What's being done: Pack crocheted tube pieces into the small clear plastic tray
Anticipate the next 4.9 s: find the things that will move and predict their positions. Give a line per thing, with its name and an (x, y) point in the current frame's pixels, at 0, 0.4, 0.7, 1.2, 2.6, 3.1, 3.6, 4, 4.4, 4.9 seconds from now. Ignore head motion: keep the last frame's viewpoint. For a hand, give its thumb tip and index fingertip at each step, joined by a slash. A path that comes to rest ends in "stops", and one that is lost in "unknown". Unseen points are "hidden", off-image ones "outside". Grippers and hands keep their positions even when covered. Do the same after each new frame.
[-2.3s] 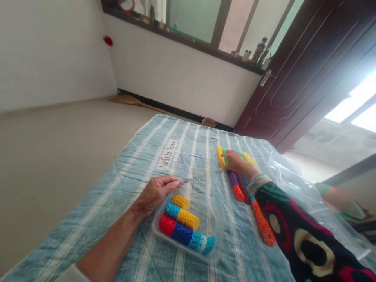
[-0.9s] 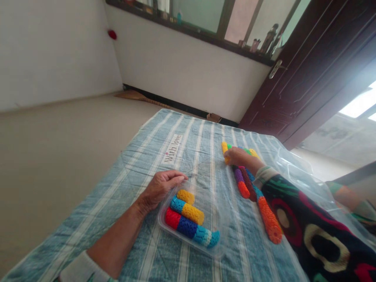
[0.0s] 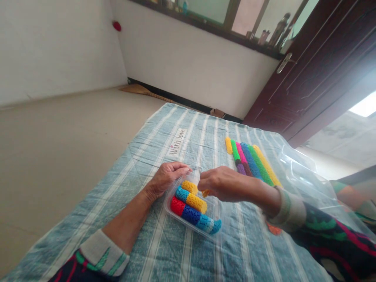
yellow crocheted tube piece: (206, 192) (196, 191) (197, 191) (203, 195) stops
right hand: (207, 192)/(206, 198) (199, 196)/(202, 201) (201, 194)/(200, 199) (211, 191)/(209, 198) (201, 206)/(200, 205) (213, 232)/(215, 221) (213, 235)/(218, 224) (217, 234)/(222, 225) (222, 223)/(226, 221) (217, 232)/(223, 224)

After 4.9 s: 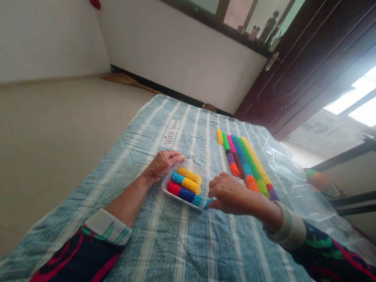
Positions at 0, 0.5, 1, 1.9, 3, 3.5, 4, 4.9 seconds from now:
yellow crocheted tube piece: (220, 141) (220, 141) (220, 141) (220, 141) (218, 139) (218, 140) (217, 140) (212, 140)
right hand: (208, 210)/(213, 203) (205, 211)/(212, 203) (205, 211)/(211, 202) (205, 212)/(209, 203) (219, 144)/(218, 137) (217, 141)/(217, 137) (216, 143)/(217, 139) (214, 143)/(210, 140)

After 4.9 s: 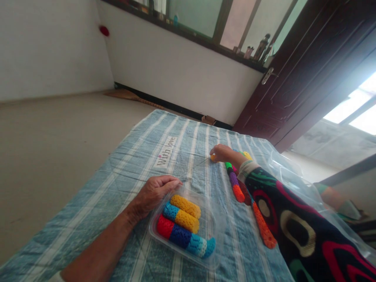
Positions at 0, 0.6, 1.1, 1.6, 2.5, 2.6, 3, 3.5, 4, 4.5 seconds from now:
yellow crocheted tube piece: (213, 157) (213, 158) (209, 178) (197, 217) (201, 221) (201, 223) (204, 219) (206, 217) stops
right hand: (216, 160)/(211, 156) (211, 160)/(212, 157) (210, 180)/(208, 181) (200, 223)/(206, 227) (200, 219)/(201, 219) (202, 214)/(201, 216) (206, 209)/(206, 211) (206, 208)/(199, 210) (209, 209)/(197, 209) (210, 209)/(198, 212)

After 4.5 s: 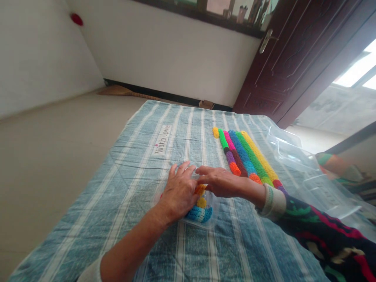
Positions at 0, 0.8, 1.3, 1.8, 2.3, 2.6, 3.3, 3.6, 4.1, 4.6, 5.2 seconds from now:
yellow crocheted tube piece: (200, 190) (202, 191) (202, 190) (201, 191) (202, 192) (203, 192) (200, 191) (200, 192) (202, 192) (204, 202) hidden
left hand: (198, 191)/(200, 185) (202, 187)/(201, 190) (197, 186)/(200, 186) (194, 186)/(197, 188) (194, 189)/(194, 191) (198, 192)/(198, 189) (194, 191)/(194, 190) (192, 196)/(193, 193) (195, 193)/(195, 193) (207, 197)/(202, 204) (205, 197)/(203, 205)
right hand: (206, 186)/(195, 189) (207, 188)/(200, 189) (206, 186)/(198, 188) (205, 183)/(198, 187) (208, 192)/(205, 189) (209, 189)/(208, 191) (208, 186)/(210, 192) (203, 191)/(203, 193) (208, 186)/(207, 192) (241, 199)/(238, 202) (241, 210)/(237, 215)

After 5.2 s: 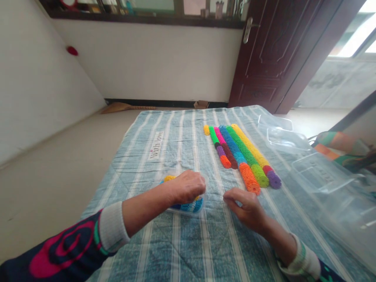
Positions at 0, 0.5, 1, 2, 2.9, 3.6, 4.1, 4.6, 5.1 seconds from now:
left hand: (196, 192)/(194, 199) (194, 193)/(193, 199) (190, 191)/(190, 198) (188, 191)/(186, 196) (169, 172)/(175, 173) (168, 169)/(174, 167) (167, 169)/(172, 171) stops
right hand: (227, 198)/(224, 203) (227, 199)/(224, 204) (226, 198)/(223, 204) (227, 199)/(223, 203) (227, 196)/(224, 200) (211, 149)/(210, 155) (203, 134)/(204, 130) unknown

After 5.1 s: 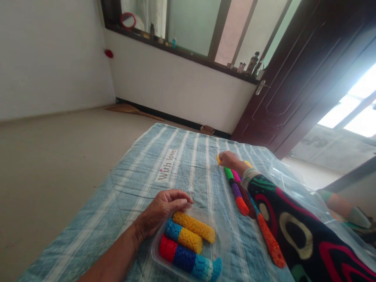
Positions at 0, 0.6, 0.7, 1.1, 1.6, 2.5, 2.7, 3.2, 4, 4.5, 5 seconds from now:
yellow crocheted tube piece: (220, 160) (210, 246) (210, 246) (205, 247) (210, 251) stops
yellow crocheted tube piece: (221, 158) (221, 158) (221, 158) (221, 158) (221, 158) (221, 158) (221, 158) (220, 158) (219, 246) (214, 241) (213, 241)
right hand: (217, 163)/(218, 159) (213, 239)/(212, 247) (212, 239)/(211, 247) (211, 241)/(208, 249) (217, 234)/(215, 245) (223, 162)/(222, 159) (219, 161)/(220, 157) (217, 160)/(218, 156) (220, 243)/(224, 254) (221, 246)/(222, 260) (219, 246)/(217, 259)

